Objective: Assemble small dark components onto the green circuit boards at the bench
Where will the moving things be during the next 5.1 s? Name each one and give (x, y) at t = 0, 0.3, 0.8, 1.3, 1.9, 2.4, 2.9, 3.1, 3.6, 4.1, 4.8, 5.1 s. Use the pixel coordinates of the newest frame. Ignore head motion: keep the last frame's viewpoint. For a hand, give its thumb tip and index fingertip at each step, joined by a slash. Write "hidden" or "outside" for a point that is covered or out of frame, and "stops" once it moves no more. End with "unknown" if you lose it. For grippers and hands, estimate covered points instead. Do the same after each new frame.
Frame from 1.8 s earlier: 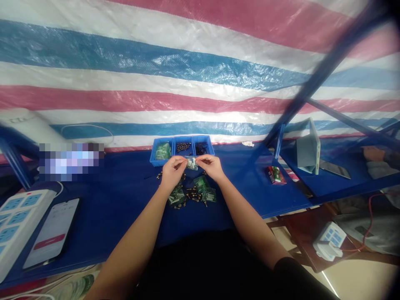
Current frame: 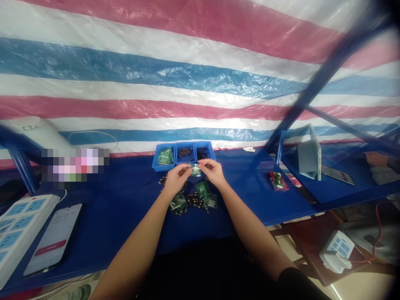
small green circuit board: (195, 171) (193, 166) (193, 166) (194, 170) (192, 164) (194, 169) (157, 154) (166, 156) stops
small green circuit board: (202, 188) (202, 188) (202, 188) (202, 188) (202, 188) (202, 188) (202, 188) (202, 188) (202, 188) (197, 182) (196, 169) (193, 166)
left hand: (191, 171)/(191, 168) (189, 168)/(188, 168) (188, 168)/(187, 165) (191, 171)/(190, 169) (189, 168)/(187, 169) (193, 172)/(190, 175) (160, 158)/(159, 159) (164, 162)/(154, 157) (168, 164)/(170, 161) (177, 168)/(180, 165) (191, 173)/(191, 170) (190, 171)/(190, 170)
right hand: (200, 166)/(199, 163) (199, 166)/(198, 160) (199, 166)/(199, 166) (199, 167)/(197, 167) (197, 167)/(197, 166) (200, 166)/(199, 160) (200, 165)/(197, 166) (202, 165)/(199, 167) (203, 189)/(199, 178) (196, 181)/(197, 178) (198, 171)/(198, 163) (198, 169)/(198, 165)

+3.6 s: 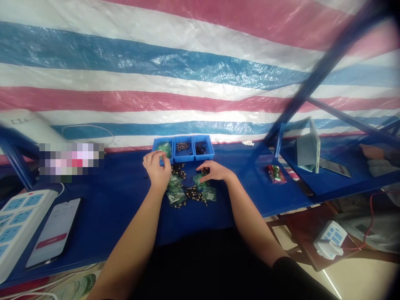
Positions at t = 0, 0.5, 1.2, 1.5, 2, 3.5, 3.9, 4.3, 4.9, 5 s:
small green circuit board: (199, 180) (195, 175) (194, 162) (191, 159) stops
left hand: (166, 158)/(167, 155) (175, 161)/(178, 159) (189, 166)/(189, 164) (189, 164)/(188, 164) (187, 163)/(187, 162) (185, 161)/(185, 159) (185, 161)/(185, 158) (185, 161)/(185, 159) (185, 161)/(183, 157) (186, 161)/(182, 155)
right hand: (202, 182)/(198, 172) (194, 175)/(196, 172) (196, 164)/(196, 157) (196, 163)/(196, 159) (197, 160)/(197, 160) (198, 159)/(198, 159) (201, 156)/(198, 157) (197, 160)/(198, 158) stops

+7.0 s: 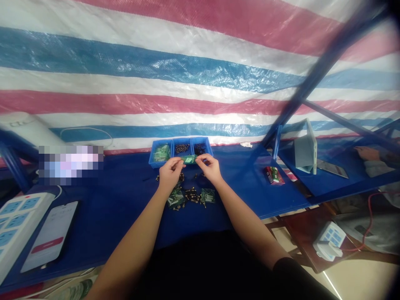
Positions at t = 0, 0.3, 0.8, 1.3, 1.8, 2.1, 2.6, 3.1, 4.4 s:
small green circuit board: (189, 159) (190, 160) (189, 160) (190, 160) (190, 161) (189, 160) (189, 164) (177, 158) (161, 153)
left hand: (183, 163)/(182, 161) (183, 163)/(183, 162) (182, 163)/(183, 162) (183, 164)/(182, 160) (183, 164)/(182, 162) (182, 163)/(183, 162) (185, 165)/(181, 155) (171, 158)/(169, 156) (180, 167)/(184, 162)
right hand: (198, 161)/(197, 160) (198, 160)/(197, 160) (198, 159)/(196, 159) (197, 161)/(197, 158) (196, 161)/(196, 160) (199, 159)/(197, 159) (196, 162)/(197, 160) (199, 159)/(197, 157) (202, 170)/(201, 170)

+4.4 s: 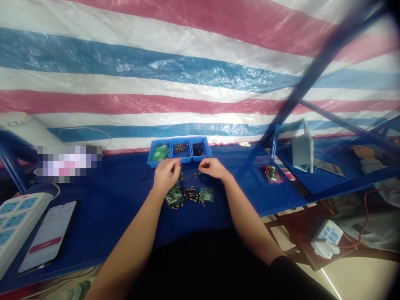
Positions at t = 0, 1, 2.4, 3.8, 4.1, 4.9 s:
left hand: (179, 166)/(182, 161) (187, 167)/(188, 166) stops
right hand: (200, 169)/(200, 169) (190, 166)/(189, 163) stops

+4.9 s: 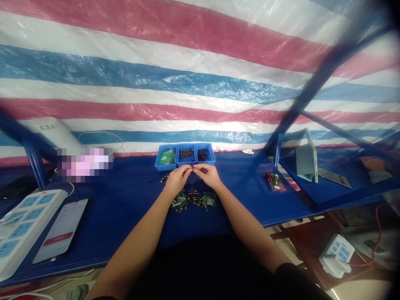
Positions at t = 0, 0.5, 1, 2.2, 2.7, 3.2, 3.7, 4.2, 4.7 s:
left hand: (191, 171)/(193, 170) (192, 171)/(193, 167) (192, 171)/(193, 172) (192, 172)/(194, 170) (188, 169)/(188, 166) (178, 165)/(179, 163) (181, 166)/(182, 165) (180, 166)/(181, 164) (183, 168)/(184, 168)
right hand: (195, 171)/(194, 167) (196, 170)/(194, 167) (195, 171)/(193, 167) (195, 171)/(194, 168) (194, 166)/(194, 157) (191, 172)/(190, 169) (188, 172)/(188, 171) (190, 170)/(191, 170) (159, 209)/(155, 212)

